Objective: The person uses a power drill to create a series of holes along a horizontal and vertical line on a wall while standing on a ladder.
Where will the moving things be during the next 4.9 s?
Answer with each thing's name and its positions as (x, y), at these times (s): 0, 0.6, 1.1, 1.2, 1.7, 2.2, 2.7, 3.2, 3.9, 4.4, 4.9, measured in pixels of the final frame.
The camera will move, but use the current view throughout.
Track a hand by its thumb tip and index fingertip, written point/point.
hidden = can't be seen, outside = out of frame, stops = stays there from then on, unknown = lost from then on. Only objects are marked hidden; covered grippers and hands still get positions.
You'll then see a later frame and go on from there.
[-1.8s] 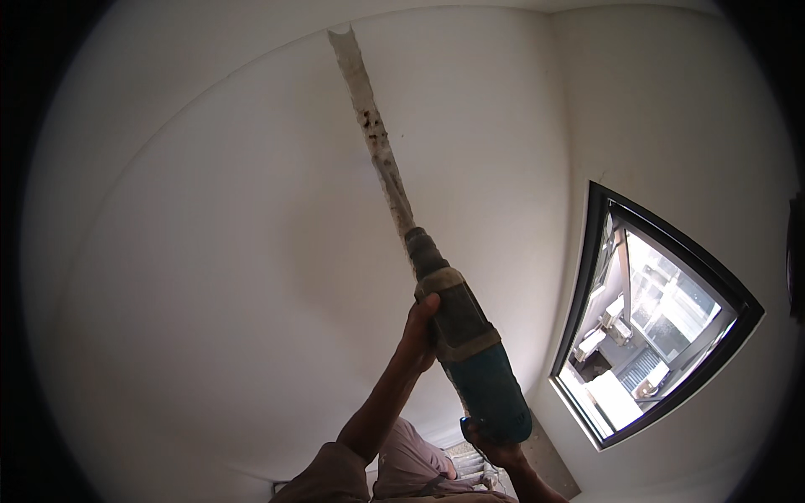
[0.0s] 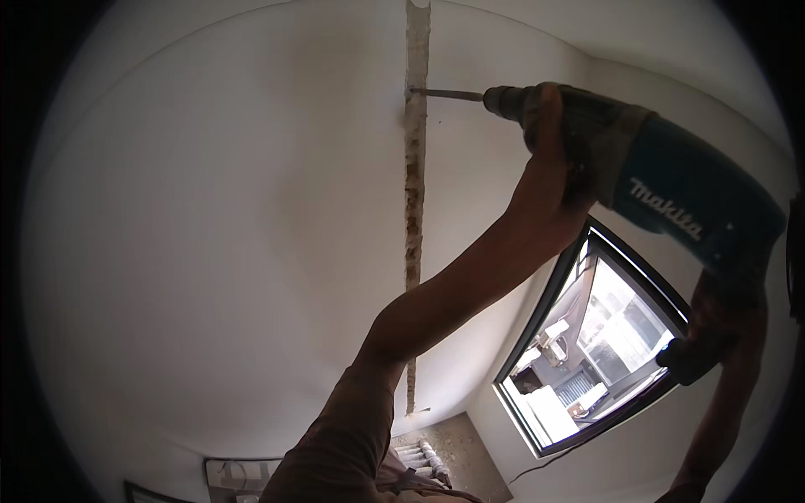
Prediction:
teal Makita corded hammer drill: (642, 163) (641, 154) (647, 150) (645, 146) (659, 92) (658, 97) (672, 98) (631, 72) (647, 91) (639, 101) (620, 85)
left hand: (539, 97)/(592, 115) (538, 82)/(584, 101) (542, 75)/(587, 94) (533, 72)/(579, 90) (529, 46)/(576, 71) (538, 46)/(581, 64) (549, 37)/(595, 65) (501, 29)/(558, 41) (517, 24)/(579, 34) (515, 39)/(571, 52) (497, 37)/(557, 48)
right hand: (701, 313)/(706, 264) (714, 273)/(702, 213) (707, 293)/(708, 226) (719, 288)/(718, 218) (758, 200)/(739, 171) (744, 194)/(732, 170) (771, 206)/(757, 156) (735, 168)/(734, 135) (752, 209)/(751, 136) (730, 209)/(742, 137) (719, 192)/(729, 134)

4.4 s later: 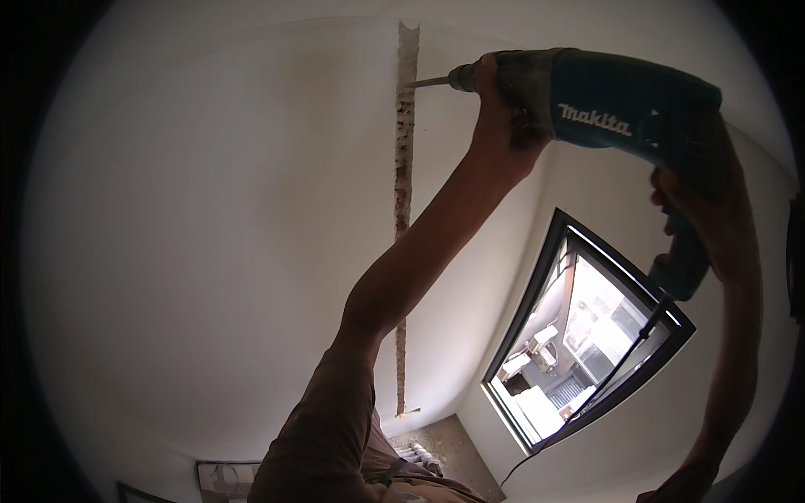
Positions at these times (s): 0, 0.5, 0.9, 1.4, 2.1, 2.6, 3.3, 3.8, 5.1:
teal Makita corded hammer drill: (580, 101) (566, 90) (596, 119) (560, 68) (596, 130) (597, 102) (602, 133) (582, 83) (549, 85)
left hand: (482, 58)/(531, 65) (467, 57)/(520, 62) (493, 68)/(544, 78) (452, 49)/(508, 48) (503, 74)/(549, 89) (496, 60)/(546, 71) (517, 77)/(549, 100) (490, 45)/(536, 50) (459, 51)/(509, 57)
right hand: (659, 174)/(676, 118) (653, 164)/(668, 119) (677, 210)/(692, 147) (659, 144)/(664, 85) (668, 224)/(690, 159) (675, 187)/(691, 157) (667, 223)/(685, 166) (667, 160)/(686, 125) (622, 145)/(640, 99)

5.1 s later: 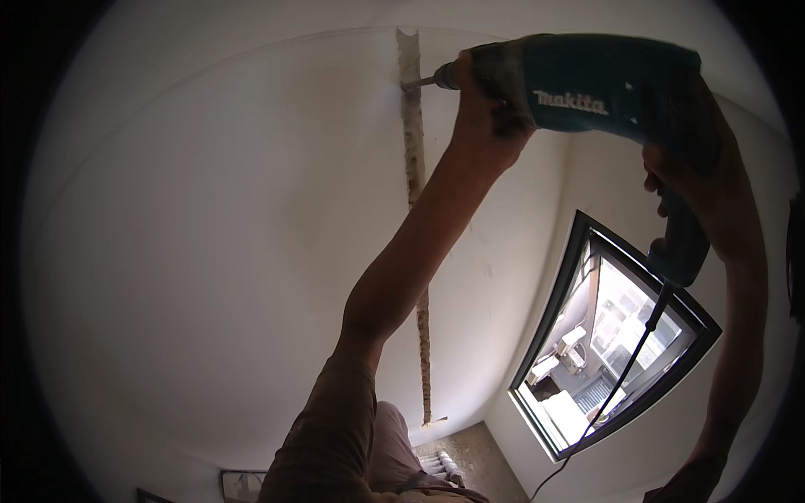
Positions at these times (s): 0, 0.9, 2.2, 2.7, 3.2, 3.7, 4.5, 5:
teal Makita corded hammer drill: (557, 84) (604, 82) (613, 120) (584, 88) (605, 126) (582, 177) (575, 202) (578, 193)
left hand: (460, 55)/(514, 56) (504, 42)/(557, 45) (511, 65)/(561, 77) (485, 40)/(541, 51) (502, 63)/(559, 71) (515, 105)/(542, 122) (527, 126)/(533, 150) (542, 132)/(536, 151)
right hand: (642, 149)/(657, 92) (686, 161)/(703, 117) (691, 213)/(707, 142) (668, 174)/(680, 107) (676, 225)/(700, 152) (625, 262)/(668, 209) (616, 279)/(631, 250) (614, 253)/(619, 232)

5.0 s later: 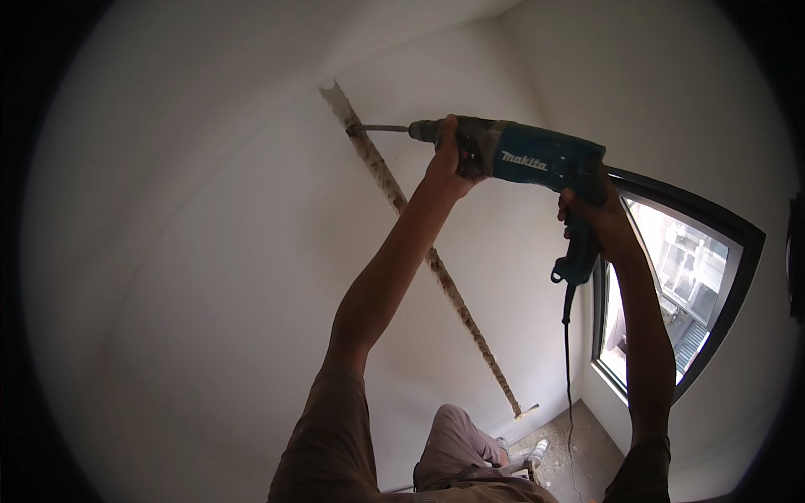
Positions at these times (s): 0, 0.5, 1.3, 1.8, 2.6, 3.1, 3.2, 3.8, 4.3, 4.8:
teal Makita corded hammer drill: (513, 151) (514, 228) (460, 281) (448, 258) (464, 297) (453, 297) (462, 312) (465, 304) (466, 307) (456, 298)
left hand: (453, 113)/(471, 129) (453, 180)/(471, 184) (407, 223)/(433, 227) (403, 201)/(425, 208) (438, 235)/(431, 243) (426, 238)/(425, 241) (433, 256)/(427, 258) (441, 252)/(431, 258) (435, 250)/(430, 254) (423, 239)/(423, 243)
right hand: (567, 196)/(575, 169) (554, 298)/(579, 246) (480, 369)/(480, 350) (466, 341)/(466, 320) (468, 359)/(468, 346) (456, 359)/(453, 341) (463, 375)/(464, 354) (470, 368)/(470, 359) (469, 371)/(469, 356) (458, 361)/(459, 353)

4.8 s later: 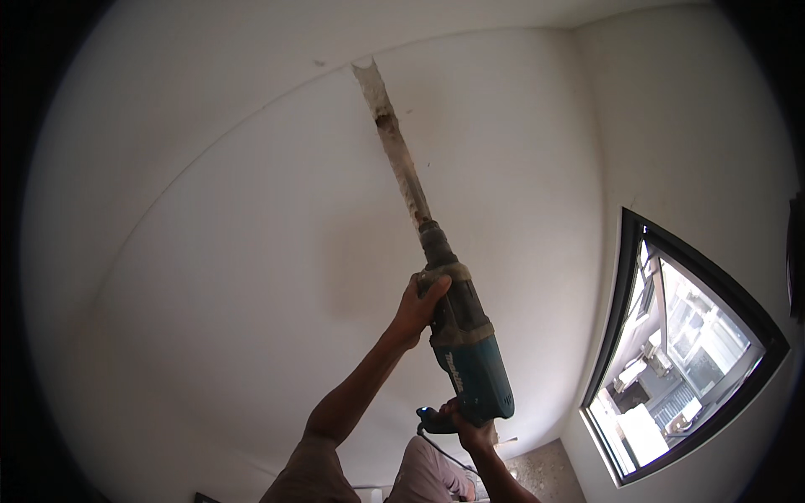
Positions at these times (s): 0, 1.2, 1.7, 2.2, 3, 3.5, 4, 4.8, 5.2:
teal Makita corded hammer drill: (465, 345) (487, 343) (486, 352) (484, 367) (476, 328) (483, 338) (516, 188) outside (463, 53)
left hand: (443, 273)/(441, 272) (461, 275)/(454, 278) (470, 288)/(455, 285) (453, 293)/(468, 288) (432, 252)/(460, 255) (427, 247)/(465, 250) (404, 118)/(470, 111) (342, 19)/outside (384, 58)/(457, 43)
right hand: (451, 410)/(454, 402) (486, 419)/(490, 386) (480, 422)/(480, 406) (466, 437)/(473, 414) (471, 398)/(499, 364) (484, 428)/(507, 394) (582, 337)/(677, 216) unknown

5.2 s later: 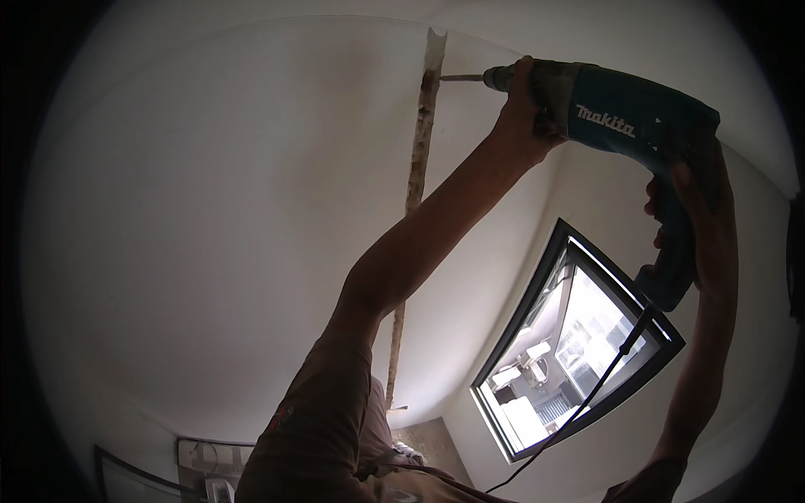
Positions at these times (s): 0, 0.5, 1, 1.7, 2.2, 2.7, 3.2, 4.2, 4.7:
teal Makita corded hammer drill: (595, 107) (580, 76) (585, 75) (569, 69) (582, 76) (571, 74) (590, 87) (589, 105) (573, 78)
left hand: (526, 62)/(556, 78) (508, 39)/(548, 46) (510, 40)/(544, 52) (492, 39)/(532, 43) (504, 37)/(548, 48) (498, 39)/(538, 48) (513, 40)/(549, 52) (517, 52)/(554, 67) (503, 38)/(543, 46)
right hand: (676, 163)/(673, 136) (656, 123)/(659, 119) (665, 114)/(661, 114) (647, 113)/(651, 98) (672, 136)/(674, 109) (650, 126)/(655, 107) (677, 156)/(674, 121) (665, 173)/(670, 134) (650, 134)/(653, 110)

